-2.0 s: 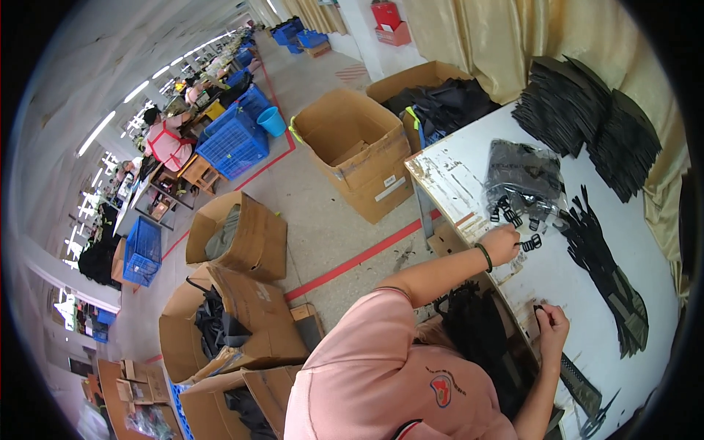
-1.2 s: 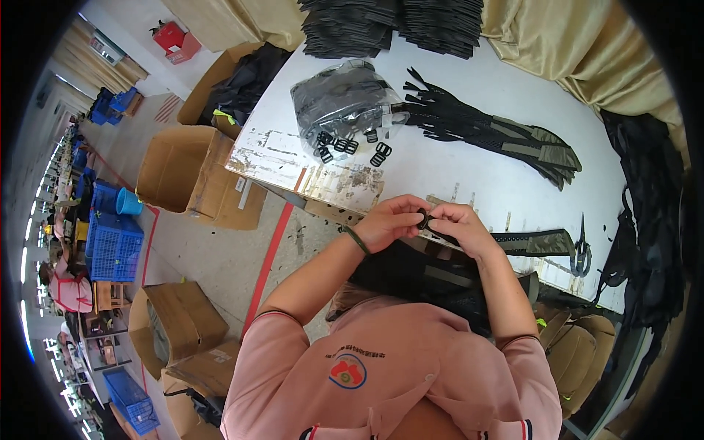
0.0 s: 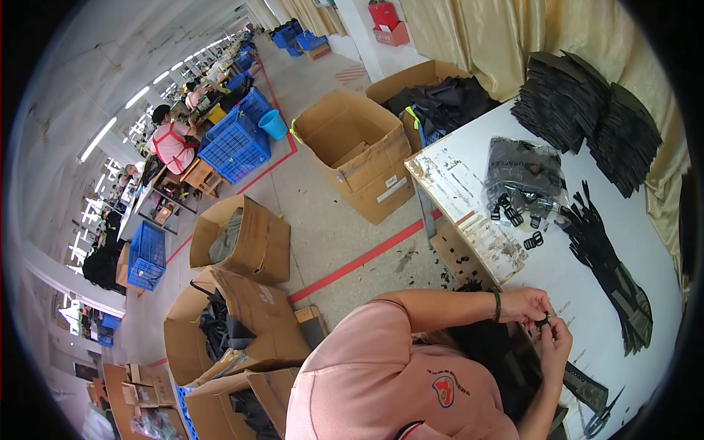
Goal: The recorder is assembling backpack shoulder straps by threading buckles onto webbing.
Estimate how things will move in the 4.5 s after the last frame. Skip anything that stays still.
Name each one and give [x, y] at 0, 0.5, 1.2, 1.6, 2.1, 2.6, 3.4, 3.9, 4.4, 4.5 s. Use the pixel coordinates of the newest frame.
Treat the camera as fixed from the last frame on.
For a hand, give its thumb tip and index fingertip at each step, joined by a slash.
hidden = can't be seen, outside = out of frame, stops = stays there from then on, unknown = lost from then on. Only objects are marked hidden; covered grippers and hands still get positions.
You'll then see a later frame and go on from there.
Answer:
olive and black mesh shoulder strap: [576, 381] [576, 377] [586, 371] [585, 365] [587, 364] [588, 365] hidden hidden hidden hidden
black plastic buckle: [541, 321] [542, 323] [554, 319] [556, 323] [557, 330] [554, 332] hidden hidden hidden hidden
bundle of shoulder straps with buckles: [495, 357] [495, 357] [495, 357] [495, 357] [495, 357] [495, 357] [496, 365] [471, 373] [534, 374] [562, 392]
left hand: [544, 318]/[548, 313] [545, 318]/[551, 314] [549, 316]/[553, 313] [555, 320]/[553, 318] [547, 334]/[553, 328] [542, 339]/[551, 336] [448, 319]/[443, 327] [475, 350]/[476, 363] [544, 411]/[555, 401] [576, 437]/[587, 425]
right hand: [546, 325]/[543, 326] [547, 331]/[547, 330] [549, 333]/[552, 327] [552, 334]/[560, 328] [553, 333]/[564, 334] [558, 333]/[555, 332] [499, 385]/[525, 351] [466, 377]/[474, 343] [515, 429]/[583, 399] outside/[593, 428]

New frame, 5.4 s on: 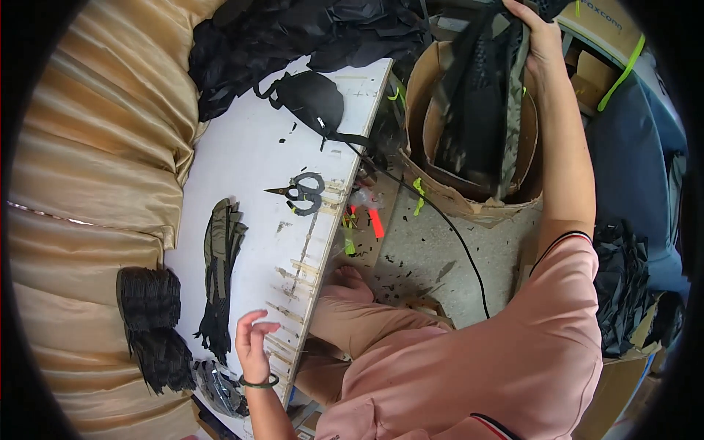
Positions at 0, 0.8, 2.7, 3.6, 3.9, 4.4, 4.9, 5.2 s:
bundle of shoulder straps with buckles: [486, 88] [412, 174] hidden hidden hidden hidden hidden hidden
olive and black mesh shoulder strap: hidden hidden [224, 294] [269, 339] [275, 327] [270, 319] [273, 311] [273, 314]
left hand: [258, 329]/[261, 316] [258, 319]/[259, 314] outside [276, 363]/[268, 358] [281, 374]/[284, 372] [258, 379]/[254, 382] [266, 376]/[258, 378] [266, 374]/[256, 378]
right hand: [521, 5]/outside [414, 183]/[414, 174] [231, 291]/[219, 293] [266, 341]/[261, 336] [280, 319]/[271, 313] [277, 369]/[274, 368] [275, 362]/[277, 359] [276, 358]/[277, 357]

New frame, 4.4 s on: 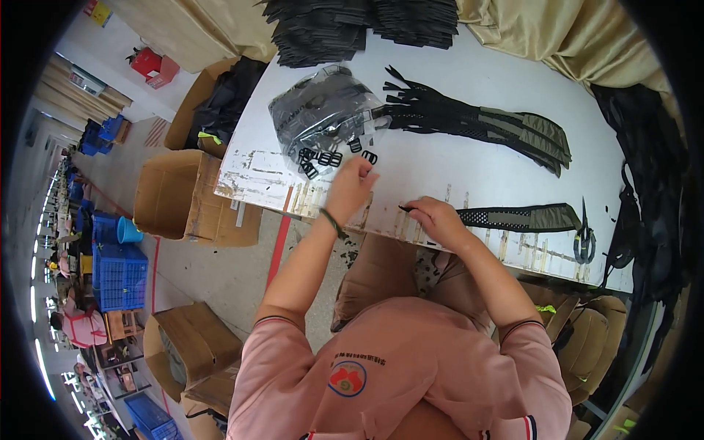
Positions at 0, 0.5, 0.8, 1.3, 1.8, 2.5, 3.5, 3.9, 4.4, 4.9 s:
olive and black mesh shoulder strap: [497, 218] [502, 217] [501, 215] [506, 225] [514, 231] [512, 227] [511, 231] [514, 227] [511, 222] [511, 220]
black plastic buckle: [366, 158] [362, 169] [366, 172] [401, 205] [422, 215] [424, 217] [431, 212] [436, 210] [442, 211] [449, 222]
left hand: [380, 181]/[369, 173] [368, 181]/[359, 167] [374, 182]/[364, 168] [412, 208]/[411, 199] [423, 210]/[430, 203] [421, 210]/[427, 206] [426, 209]/[429, 203] [428, 206]/[432, 210] [439, 206]/[437, 206] [448, 235]/[448, 222]
right hand: [414, 215]/[410, 207] [416, 206]/[417, 206] [419, 205]/[418, 205] [429, 204]/[427, 206] [436, 214]/[430, 210] [434, 225]/[432, 222] [439, 222]/[439, 211] [447, 224]/[444, 217] [447, 224]/[452, 214] [454, 222]/[461, 213]

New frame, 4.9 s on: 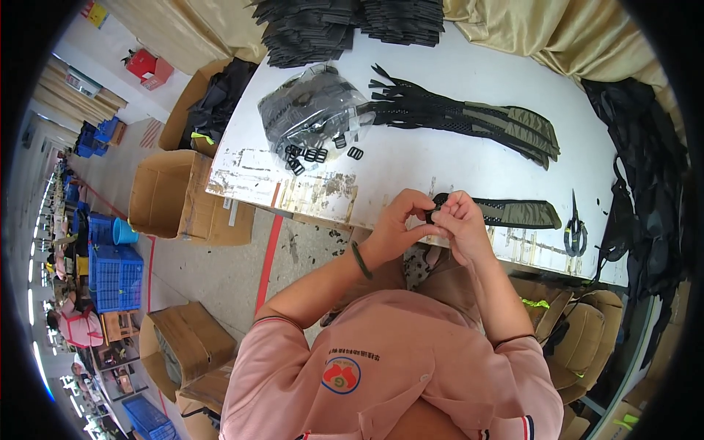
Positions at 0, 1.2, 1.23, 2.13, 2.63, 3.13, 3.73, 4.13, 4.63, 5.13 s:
olive and black mesh shoulder strap: [498, 212] [514, 218] [513, 217] [444, 260] [416, 286] stops
olive and black mesh shoulder strap: hidden hidden hidden hidden hidden [472, 139] [470, 151] [462, 196] [460, 200] [449, 205]
olive and black mesh shoulder strap: hidden hidden hidden hidden hidden hidden [472, 143] [470, 184] [468, 190] [451, 191]
left hand: [432, 227]/[432, 214] [436, 231]/[441, 228] [436, 233]/[443, 230] [376, 241]/[378, 241] [352, 255]/[352, 259] [348, 240]/[345, 239] [418, 197]/[431, 192] [398, 186]/[402, 181] [394, 179]/[398, 176] [381, 190]/[386, 192]
right hand: [438, 214]/[446, 205] [445, 213]/[446, 219] [445, 214]/[445, 220] [469, 267]/[472, 265] [491, 122]/[498, 97] [486, 138]/[495, 120] [495, 166]/[490, 150] [481, 209]/[482, 194] [487, 210]/[490, 192] [451, 212]/[454, 179]

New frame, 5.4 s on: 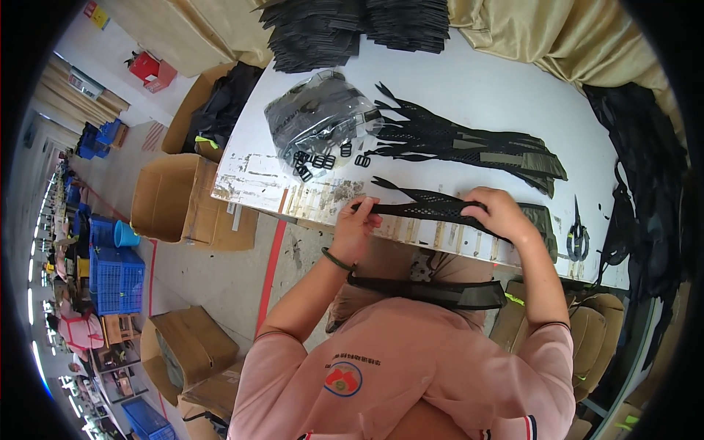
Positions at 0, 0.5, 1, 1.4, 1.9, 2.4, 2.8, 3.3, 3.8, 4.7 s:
olive and black mesh shoulder strap: [451, 212] [470, 225] [477, 224] [485, 228] [493, 240] [493, 241] [494, 241] [490, 230] stops
olive and black mesh shoulder strap: [451, 201] [473, 207] stops
black plastic buckle: [362, 161] [362, 161] [363, 162] [363, 170] [412, 207] [419, 204] [417, 213] [417, 216] [431, 217] hidden
left hand: [370, 200]/[374, 201] [390, 210]/[388, 209] [370, 170]/[363, 158] [370, 176]/[372, 169] [409, 213]/[411, 203] [409, 215]/[414, 203] [409, 215]/[414, 205] [413, 208]/[414, 211] [420, 227]/[422, 222] [424, 244]/[427, 238]
right hand: [467, 214]/[470, 205] [427, 223]/[427, 206] [401, 210]/[400, 208] [407, 206]/[405, 205] [423, 210]/[419, 212] [423, 208]/[419, 208] [425, 219]/[422, 213] [425, 230]/[425, 223] [425, 230]/[438, 222] [436, 226]/[438, 222]

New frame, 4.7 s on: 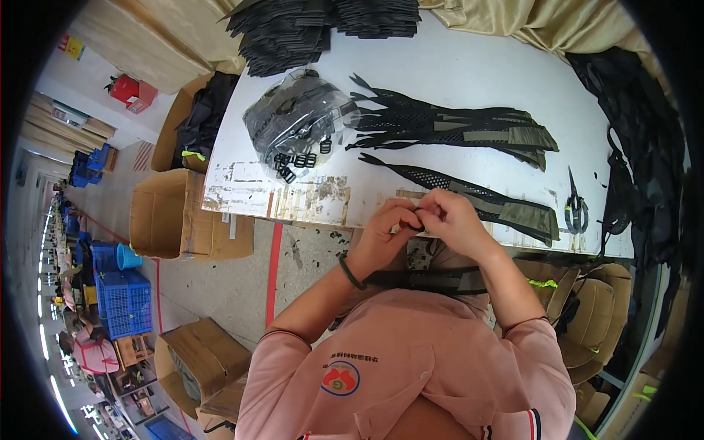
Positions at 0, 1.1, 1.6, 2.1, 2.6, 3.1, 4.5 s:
olive and black mesh shoulder strap: [484, 214] [415, 272] [415, 272] [415, 272] [415, 272] [415, 272] hidden
olive and black mesh shoulder strap: [456, 187] [464, 206] [475, 210] [486, 212] [492, 220] [491, 220] [484, 206]
black plastic buckle: hidden hidden [324, 144] [347, 165] [392, 206] [396, 212] [419, 205]
left hand: [414, 234]/[416, 227] [387, 220]/[390, 226] [333, 150]/[321, 145] [357, 177]/[346, 174] [389, 213]/[395, 197] [392, 210]/[400, 200] [413, 213]/[411, 208]
right hand: [424, 214]/[425, 209] [418, 207]/[410, 185] [393, 215]/[388, 211] [403, 198]/[399, 200] [408, 208]/[404, 210] [406, 219]/[403, 219] [417, 220]/[426, 209]

